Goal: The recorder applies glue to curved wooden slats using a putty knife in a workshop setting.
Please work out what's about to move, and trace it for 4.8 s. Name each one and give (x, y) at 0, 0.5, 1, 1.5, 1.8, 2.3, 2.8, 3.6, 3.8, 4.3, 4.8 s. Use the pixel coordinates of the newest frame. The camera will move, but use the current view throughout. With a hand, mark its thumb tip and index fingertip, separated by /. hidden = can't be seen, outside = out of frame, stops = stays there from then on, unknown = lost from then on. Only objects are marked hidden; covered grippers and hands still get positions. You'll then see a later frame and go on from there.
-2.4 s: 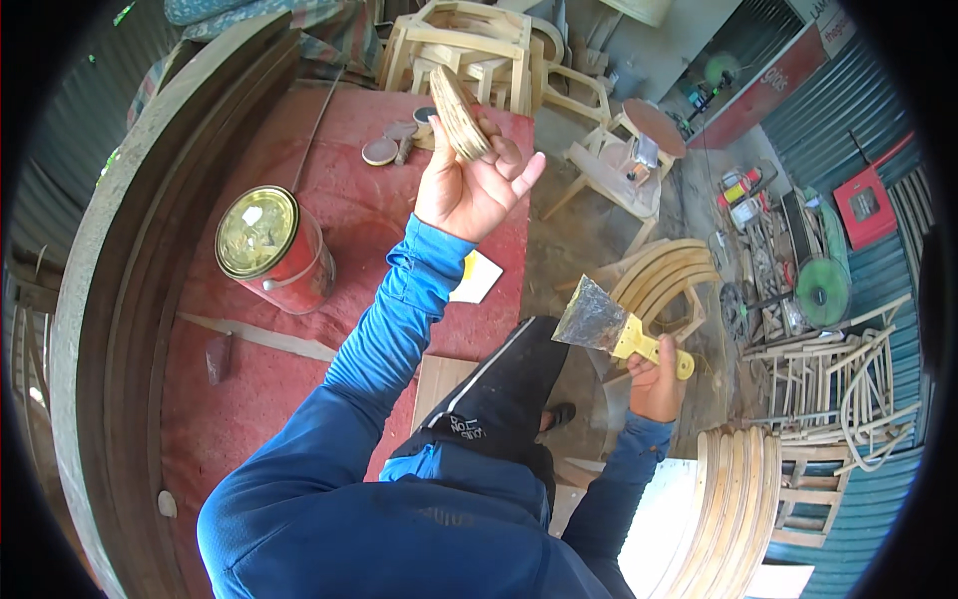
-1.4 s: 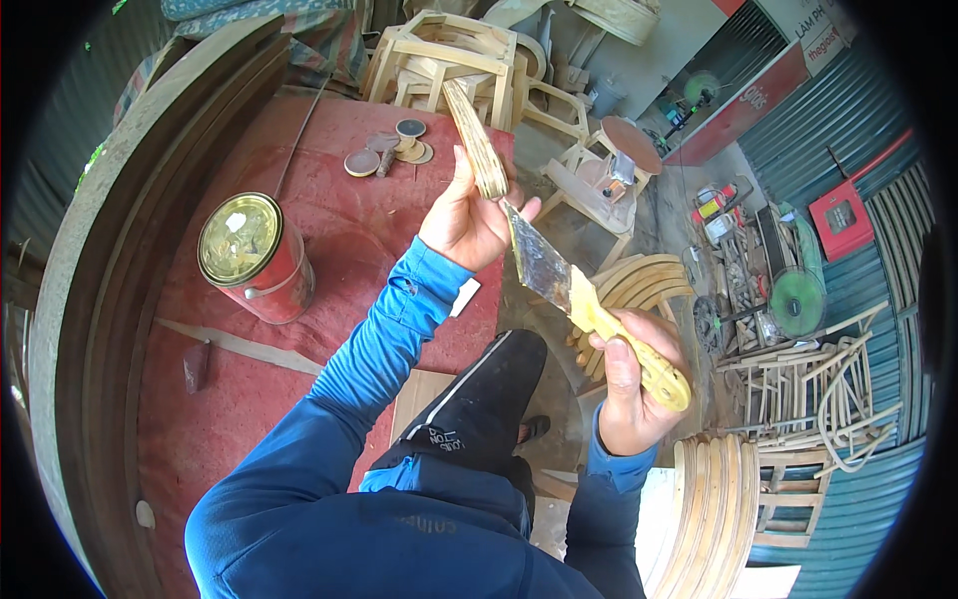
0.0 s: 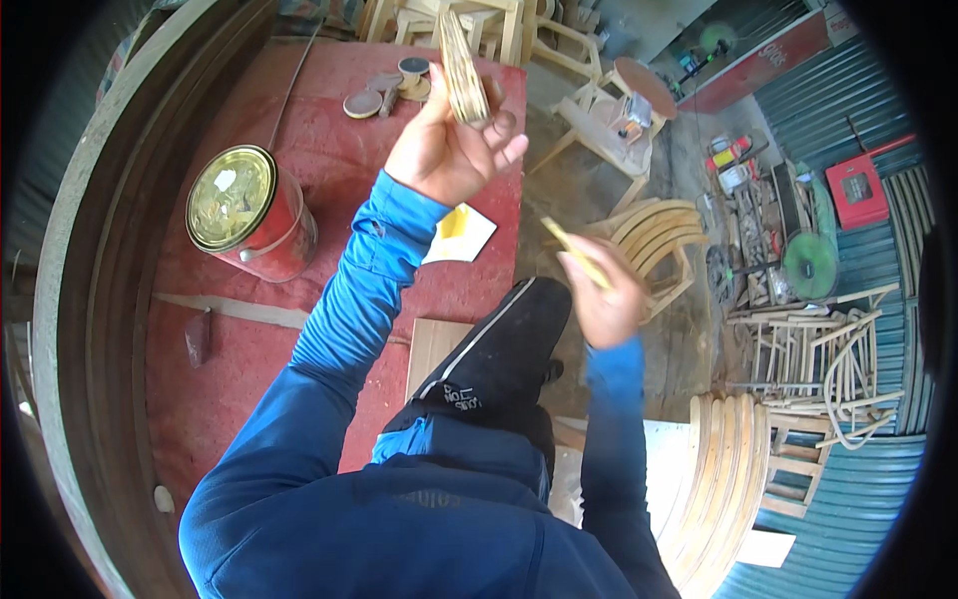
putty knife with yellow handle: (572, 249) (474, 250) (520, 241) (656, 256) (665, 233) (641, 243) (629, 249) (601, 245) (608, 246) (598, 242) (608, 253)
curved wooden slat: (460, 63) (435, 68) (459, 70) (508, 72) (537, 75) (552, 65) (554, 60) (550, 59) stops
left hand: (425, 73)/(476, 76) (400, 82)/(458, 86) (423, 84)/(482, 88) (485, 91)/(526, 107) (518, 98)/(554, 117) (538, 87)/(572, 104) (547, 86)/(582, 101) (541, 82)/(578, 97) (544, 83)/(581, 100) (536, 80)/(572, 93) (535, 85)/(573, 103)
right hand: (574, 262)/(573, 244) (487, 272)/(472, 257) (541, 246)/(540, 235) (698, 288)/(707, 262) (694, 282)/(708, 259) (636, 307)/(652, 289) (612, 314)/(610, 295) (581, 307)/(575, 292) (585, 308)/(582, 295) (581, 302)/(573, 288) (593, 316)/(589, 299)

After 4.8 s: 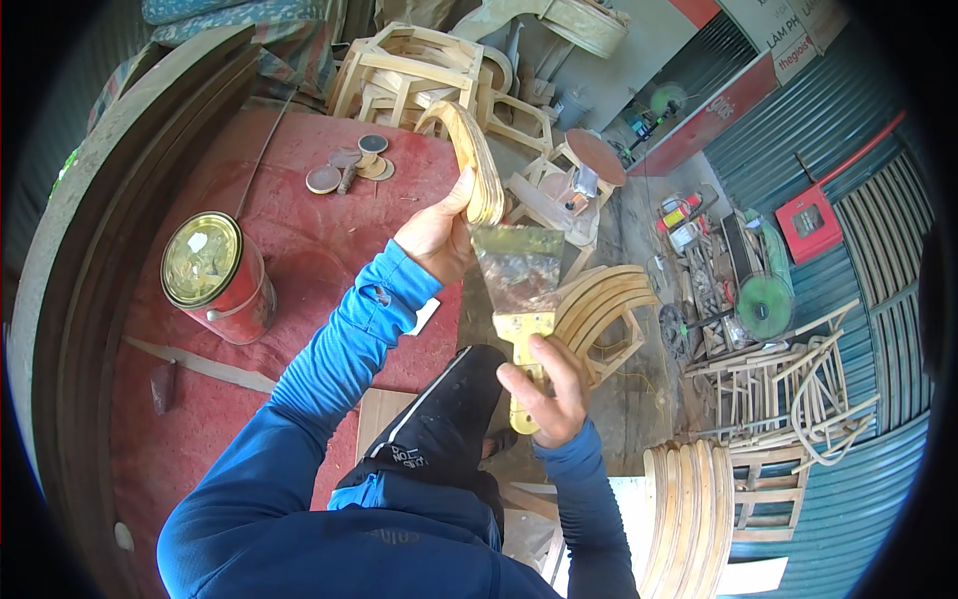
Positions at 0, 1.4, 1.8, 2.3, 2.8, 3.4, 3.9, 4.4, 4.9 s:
putty knife with yellow handle: (524, 322) (571, 347) (552, 319) (529, 314) (560, 305) (538, 357) (512, 378) (498, 365) (470, 376)
curved wooden slat: (472, 147) (497, 169) (477, 158) (462, 159) (478, 178) (431, 217) (399, 252) (399, 265) (394, 264)
left hand: (463, 172)/(497, 187) (503, 203)/(520, 224) (468, 183)/(495, 200) (452, 188)/(476, 195) (475, 211)/(497, 230) (411, 275)/(438, 282) (374, 325)/(399, 328) (374, 333)/(399, 337) (368, 331)/(393, 331)
right hand: (515, 379)/(505, 363) (560, 407)/(559, 387) (554, 374)/(543, 366) (544, 368)/(529, 359) (581, 356)/(586, 328) (564, 400)/(570, 380) (538, 411)/(540, 394) (524, 395)/(527, 378) (487, 411)/(495, 394)

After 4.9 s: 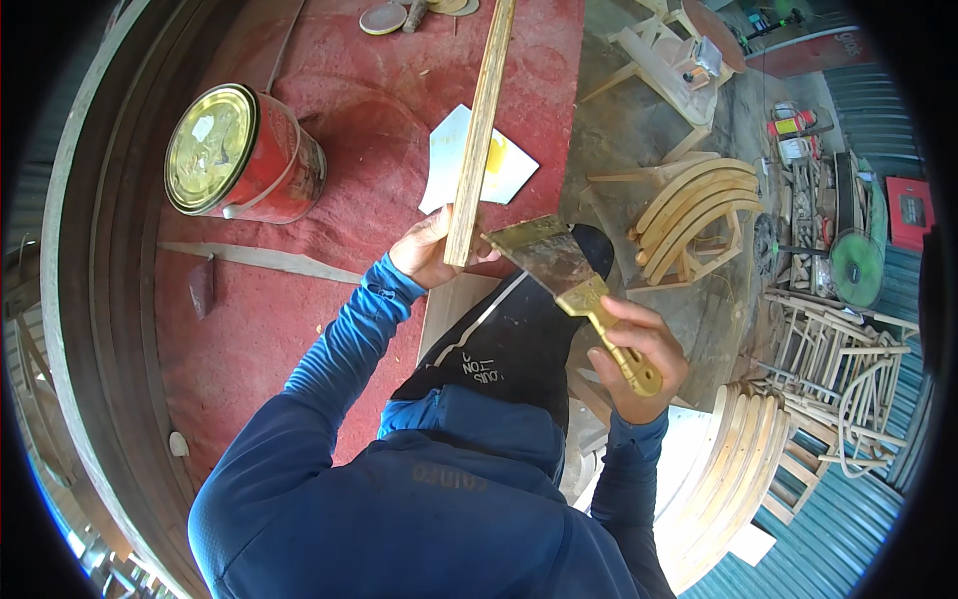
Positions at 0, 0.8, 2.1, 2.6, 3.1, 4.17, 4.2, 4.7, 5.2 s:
putty knife with yellow handle: (581, 297) (524, 283) (544, 273) (541, 300) (528, 198) (556, 293) (555, 293) (553, 300) (549, 291)
curved wooden slat: (484, 117) (472, 102) (479, 81) (487, 83) (448, 94) (490, 87) (491, 87) stops
left hand: (443, 206)/(477, 206) (427, 193)/(474, 196) (439, 175)/(480, 169) (445, 178)/(487, 184) (395, 173)/(440, 174) (436, 176)/(476, 179) (438, 175)/(478, 178) stops
right hand: (593, 349)/(610, 331) (550, 339)/(545, 328) (557, 333)/(544, 321) (562, 356)/(556, 344) (537, 217)/(533, 201) (574, 343)/(585, 328) (572, 344)/(582, 329) (571, 360)/(564, 343) (567, 356)/(561, 341)

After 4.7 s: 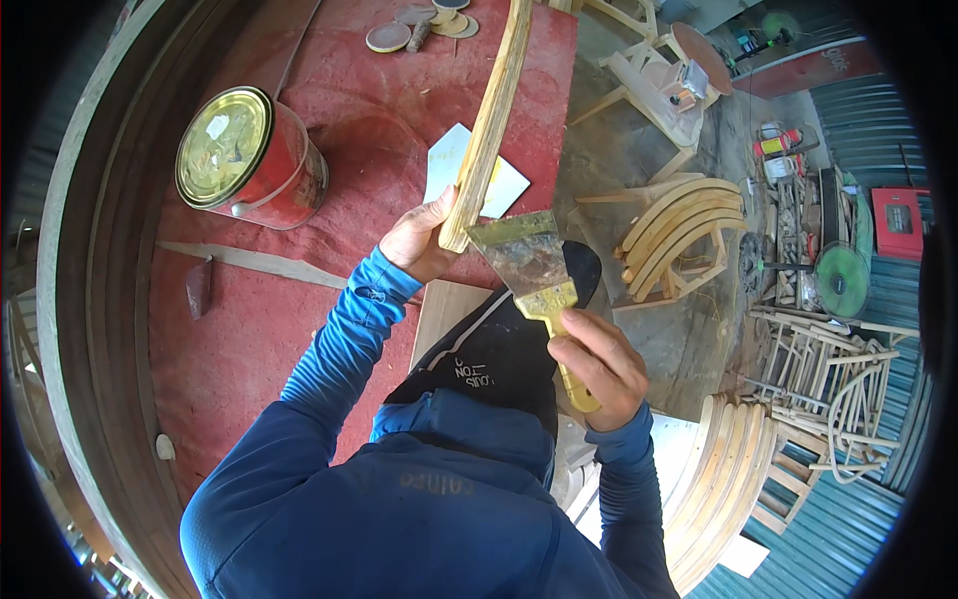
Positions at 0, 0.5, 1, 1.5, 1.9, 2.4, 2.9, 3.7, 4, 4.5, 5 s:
putty knife with yellow handle: (545, 299) (541, 291) (535, 314) (531, 310) (537, 308) (581, 291) (587, 285) (574, 266) (515, 229) (473, 246) (468, 250)
curved wooden slat: (494, 111) (496, 109) (500, 106) (506, 113) (478, 110) (468, 141) (464, 164) (457, 161) (453, 162) (453, 163) (472, 171)
left hand: (443, 187)/(478, 192) (445, 185)/(481, 188) (447, 187)/(482, 198) (455, 196)/(485, 204) (428, 202)/(461, 215) (411, 280)/(442, 286) (406, 322)/(426, 337) (394, 319)/(426, 330) (385, 319)/(419, 327) (386, 316)/(419, 323) (394, 320)/(430, 314)
right hand: (562, 356)/(555, 338) (558, 352)/(553, 337) (562, 370)/(554, 353) (553, 358)/(555, 332) (561, 357)/(567, 333) (605, 334)/(612, 312) (609, 330)/(620, 314) (594, 298)/(601, 285) (521, 263)/(527, 242) (473, 296)/(463, 263) (467, 270)/(460, 256)

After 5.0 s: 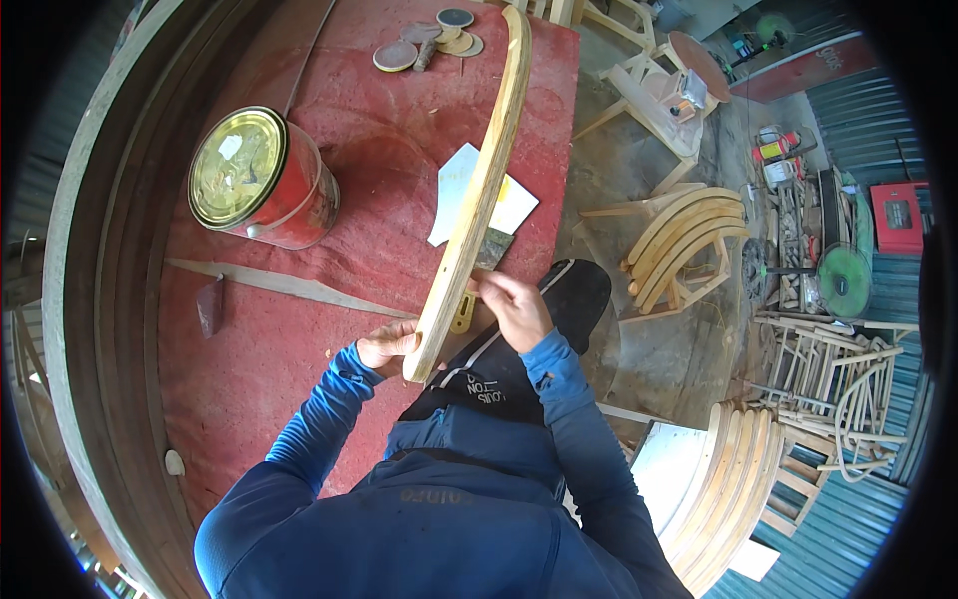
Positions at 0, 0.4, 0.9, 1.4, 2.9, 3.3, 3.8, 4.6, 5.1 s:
curved wooden slat: (484, 192) (453, 182) (435, 192) (457, 184) (680, 251) (672, 244) (673, 244) (673, 243) (689, 256)
left hand: (410, 339)/(444, 333) (411, 338)/(437, 348) (452, 344)/(500, 351) (432, 200)/(450, 209) (654, 291)/(637, 280) (657, 291)/(644, 281) (664, 290)/(651, 282) stops
right hand: (481, 290)/(474, 275) (479, 282)/(453, 277) (478, 309)/(454, 309) (502, 331)/(503, 320) (636, 307)/(639, 308) (644, 274)/(647, 273) (648, 273)/(664, 274) (621, 297)/(637, 294) (638, 289)/(653, 286)

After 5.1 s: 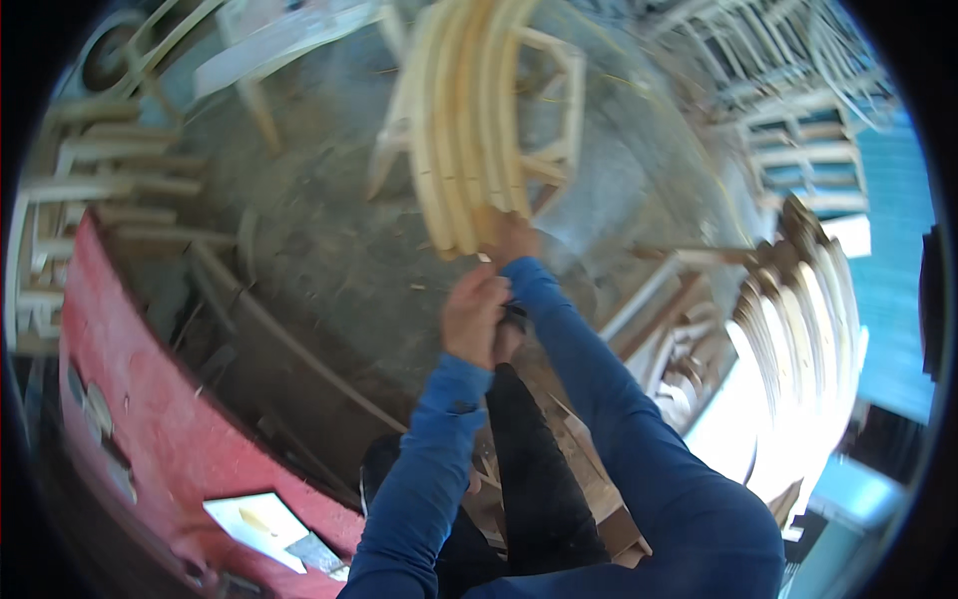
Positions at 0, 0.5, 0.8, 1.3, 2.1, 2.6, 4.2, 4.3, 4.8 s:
curved wooden slat: (486, 120) (449, 92) stops
curved wooden slat: hidden hidden hidden (833, 391) (835, 368) (834, 361) outside outside outside
left hand: (496, 285)/(483, 269) (461, 310)/(464, 304) (463, 412)/(467, 403) (451, 468)/(440, 429) (446, 428)/(437, 404) (450, 420)/(437, 396) outside outside outside
right hand: (478, 249)/(491, 215) (691, 381)/(700, 352) (739, 426)/(745, 401) (819, 397)/(836, 393) (829, 375)/(841, 368) (826, 372)/(833, 361) unknown

